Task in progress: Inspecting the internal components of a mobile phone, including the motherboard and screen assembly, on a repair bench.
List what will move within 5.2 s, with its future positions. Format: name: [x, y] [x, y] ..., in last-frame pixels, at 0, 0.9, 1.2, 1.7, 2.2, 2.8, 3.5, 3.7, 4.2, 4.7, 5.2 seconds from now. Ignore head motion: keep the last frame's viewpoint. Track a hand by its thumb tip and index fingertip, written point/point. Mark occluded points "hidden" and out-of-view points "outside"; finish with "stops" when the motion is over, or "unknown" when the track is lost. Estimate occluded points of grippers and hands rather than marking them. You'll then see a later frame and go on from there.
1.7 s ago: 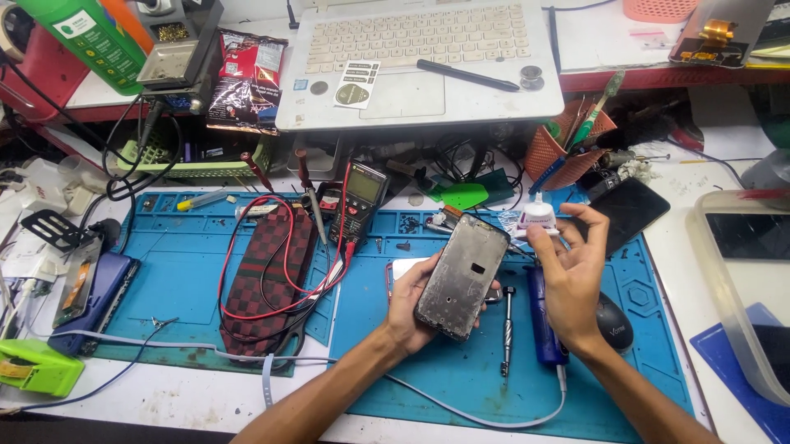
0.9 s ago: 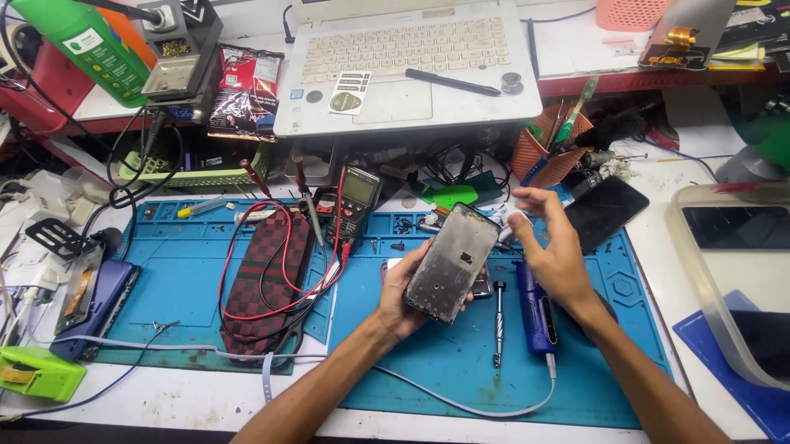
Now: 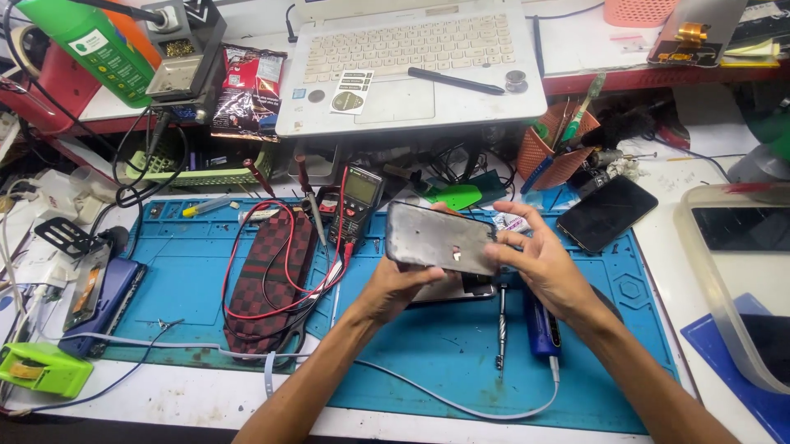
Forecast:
grey metal phone midframe: [442, 239] [393, 207] [393, 207] [376, 203] [383, 204] [387, 208] [390, 209] [393, 209] [395, 210] [390, 208] [377, 206]
phone display panel with silver back: [444, 287] [441, 280] [443, 281] [459, 259] [452, 271] [451, 274] [450, 274] [450, 274] [448, 278] [448, 267] [457, 259]
glossy grey phone back cover: hidden [472, 230] [472, 230] [472, 230] [472, 230] [472, 230] [472, 230] [472, 230] [472, 230] [472, 230] [455, 238]
left hand: [447, 272]/[441, 227] [383, 219]/[389, 183] [382, 221]/[391, 184] [359, 214]/[373, 179] [364, 216]/[381, 183] [367, 216]/[388, 182] [372, 218]/[389, 185] [374, 219]/[391, 186] [376, 220]/[395, 186] [370, 219]/[389, 186] [355, 218]/[372, 180]
right hand: [482, 251]/[493, 201] [467, 306]/[469, 263] [470, 310]/[471, 266] [481, 290]/[479, 235] [475, 302]/[475, 258] [475, 306]/[478, 262] [474, 306]/[475, 262] [475, 306]/[475, 260] [471, 311]/[470, 255] [475, 291]/[467, 252] [475, 279]/[473, 261]

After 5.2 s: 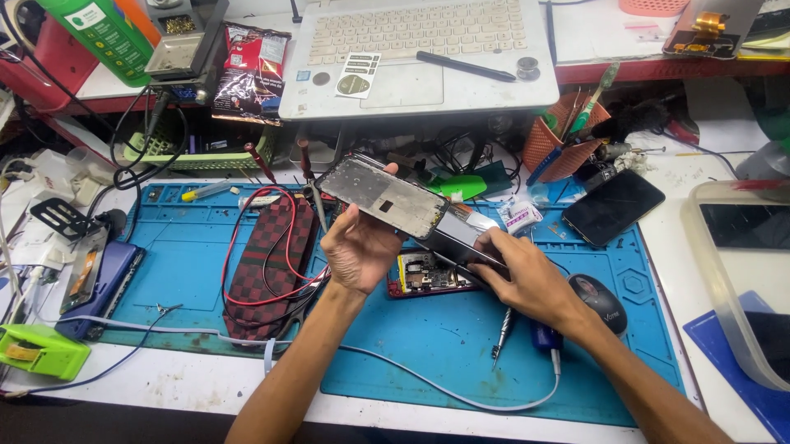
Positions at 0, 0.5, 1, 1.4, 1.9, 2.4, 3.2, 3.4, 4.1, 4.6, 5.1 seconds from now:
grey metal phone midframe: [381, 196] [402, 209] [422, 221] [430, 226] [432, 228] [433, 229] [442, 240] [443, 243] [450, 243] [433, 233] [435, 231]
phone display panel with silver back: [462, 252] [490, 213] [504, 200] [488, 215] [471, 220] [467, 227] [458, 234] [456, 236] [454, 238] [433, 228] [436, 229]
glossy grey phone back cover: [460, 231] [473, 265] [486, 260] stops
left hand: [359, 208]/[376, 169] [381, 218]/[404, 182] [407, 230]/[429, 191] [422, 238]/[438, 197] [431, 251]/[443, 202] [434, 255]/[441, 214] [454, 266]/[461, 223] [455, 268]/[460, 223] [460, 266]/[464, 231] [424, 226]/[434, 213] [422, 223]/[436, 204]
right hand: [479, 272]/[477, 254] [495, 235]/[495, 213] [521, 231]/[517, 189] [477, 270]/[499, 209] [478, 264]/[506, 200] [472, 272]/[493, 205] [467, 277]/[466, 226] [464, 277]/[459, 230] [462, 277]/[449, 233] [457, 285]/[460, 231] [464, 281]/[453, 265]

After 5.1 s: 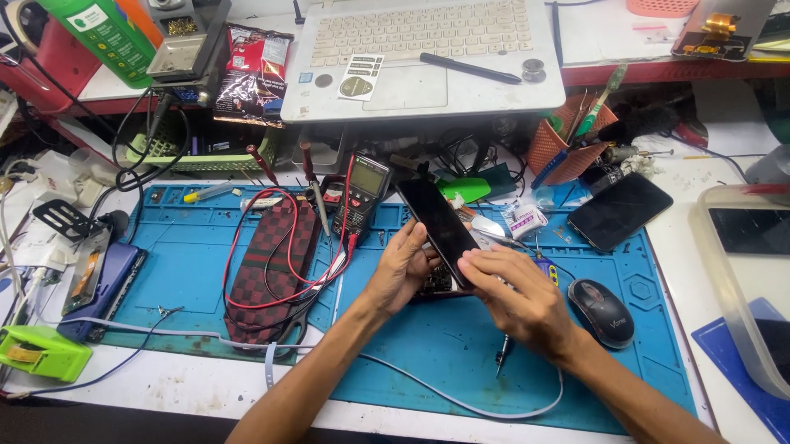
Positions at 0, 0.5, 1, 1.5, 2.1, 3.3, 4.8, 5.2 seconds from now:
grey metal phone midframe: [439, 234] [443, 249] [474, 288] [472, 286] [465, 273] [442, 240] [409, 225] [408, 226]
phone display panel with silver back: [441, 232] [443, 249] [474, 287] [472, 284] [465, 273] [444, 239] hidden hidden
glossy grey phone back cover: [449, 235] [449, 235] [449, 235] [449, 235] [449, 235] [449, 235] [488, 215] [462, 241]
left hand: [426, 226]/[440, 206] [446, 239]/[446, 208] [485, 291]/[510, 268] [484, 286]/[505, 270] [470, 270]/[483, 239] [432, 230]/[405, 190] [386, 212]/[426, 200] [388, 214]/[425, 201]
right hand: [468, 286]/[458, 270] [462, 293]/[457, 286] [495, 242]/[486, 229] [490, 249]/[487, 237] [501, 239]/[495, 230] [463, 293]/[460, 270] [493, 243]/[508, 206] [473, 291]/[471, 260]

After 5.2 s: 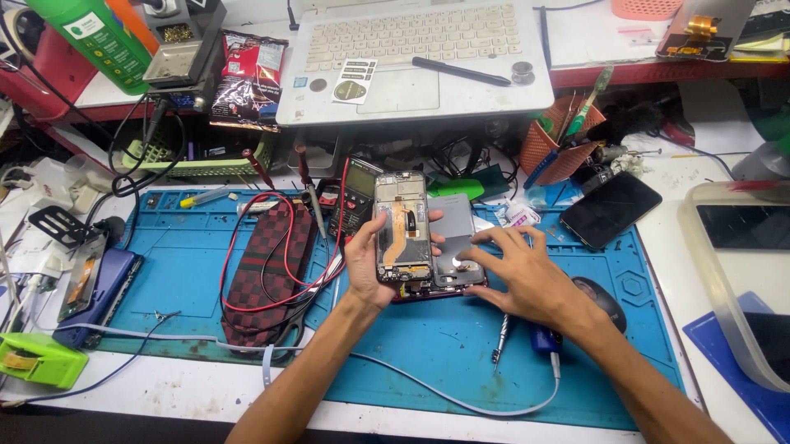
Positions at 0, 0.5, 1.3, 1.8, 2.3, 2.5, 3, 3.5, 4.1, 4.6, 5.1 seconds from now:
grey metal phone midframe: [402, 227] [403, 228] [405, 229] [405, 230] [414, 236] [414, 237] [445, 253] [458, 263] [389, 217] [391, 219] [403, 225]
left hand: [383, 215]/[419, 201] [385, 215]/[420, 205] [388, 217]/[421, 207] [391, 214]/[422, 207] [397, 221]/[434, 213] [400, 223]/[432, 211] [450, 246]/[445, 212] [479, 283]/[472, 226] [401, 216]/[376, 181] [402, 218]/[377, 185] [417, 222]/[393, 187]
right hand: [468, 290]/[465, 260] [487, 271]/[475, 267] [470, 275]/[467, 264] [469, 280]/[478, 259] [481, 256]/[478, 250] [492, 237]/[486, 228] [479, 248]/[482, 203] [472, 263]/[481, 200] [453, 294]/[439, 271] [446, 295]/[435, 283] [449, 293]/[432, 286]

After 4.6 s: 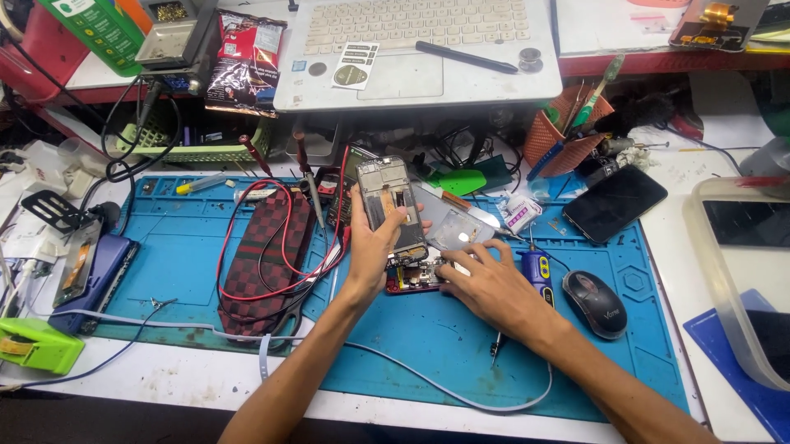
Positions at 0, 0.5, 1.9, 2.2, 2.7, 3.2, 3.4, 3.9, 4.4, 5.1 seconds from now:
grey metal phone midframe: [391, 210] [404, 216] [431, 209] [429, 212] [420, 214] stops
small dark phone motherboard: [426, 270] [426, 270] [427, 267] [429, 268] [444, 238] [397, 218] [397, 221] [411, 235] [433, 268] [430, 275]
left hand: [403, 209]/[377, 174] [418, 213]/[395, 176] [423, 225]/[413, 183] [431, 229]/[430, 188] [443, 246]/[442, 232] [396, 217]/[392, 208] [397, 217]/[398, 208] [415, 233]/[419, 224] [438, 257]/[445, 251] [437, 261]/[439, 260]
right hand: [446, 288]/[435, 275] [449, 286]/[432, 278] [448, 290]/[437, 274] [452, 283]/[441, 263] [461, 262]/[462, 247] [446, 286]/[441, 279] [435, 297]/[432, 290] [448, 275]/[443, 268] [456, 263]/[445, 253] [449, 270]/[440, 259]

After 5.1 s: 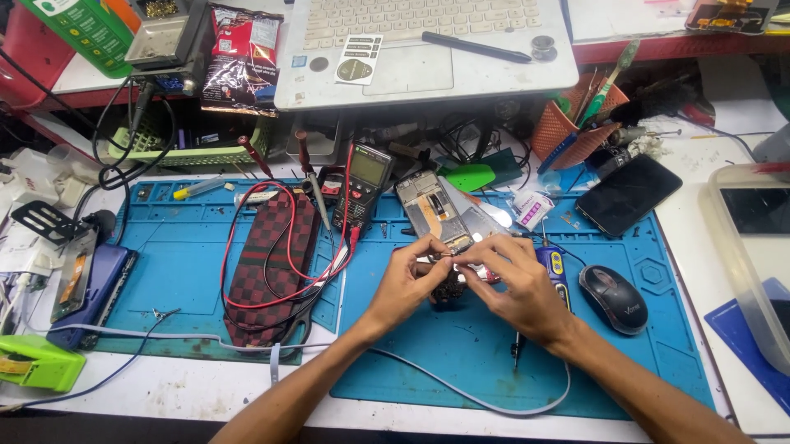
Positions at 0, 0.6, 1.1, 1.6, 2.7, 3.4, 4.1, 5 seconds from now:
grey metal phone midframe: [433, 213] [433, 213] [433, 213] [433, 213] [433, 213] [432, 217] [458, 201] [468, 195]
glossy grey phone back cover: [475, 218] [475, 218] [475, 218] [475, 218] [473, 214] [466, 210] [484, 193] hidden
small dark phone motherboard: [446, 279] [407, 233] [418, 235] [448, 260] [424, 246] [418, 240] [416, 240] [375, 220]
left hand: [450, 263]/[452, 262] [397, 214]/[402, 216] [416, 227]/[419, 221] [446, 254]/[449, 247] [426, 233]/[425, 234] [421, 228]/[419, 232] [416, 227]/[417, 228] [373, 205]/[376, 208]
right hand: [464, 272]/[455, 261] [449, 293]/[425, 287] [462, 267]/[453, 255] [463, 262]/[457, 248] [480, 252]/[471, 233] [477, 266]/[467, 231] [487, 238]/[477, 215] [466, 302]/[472, 257]

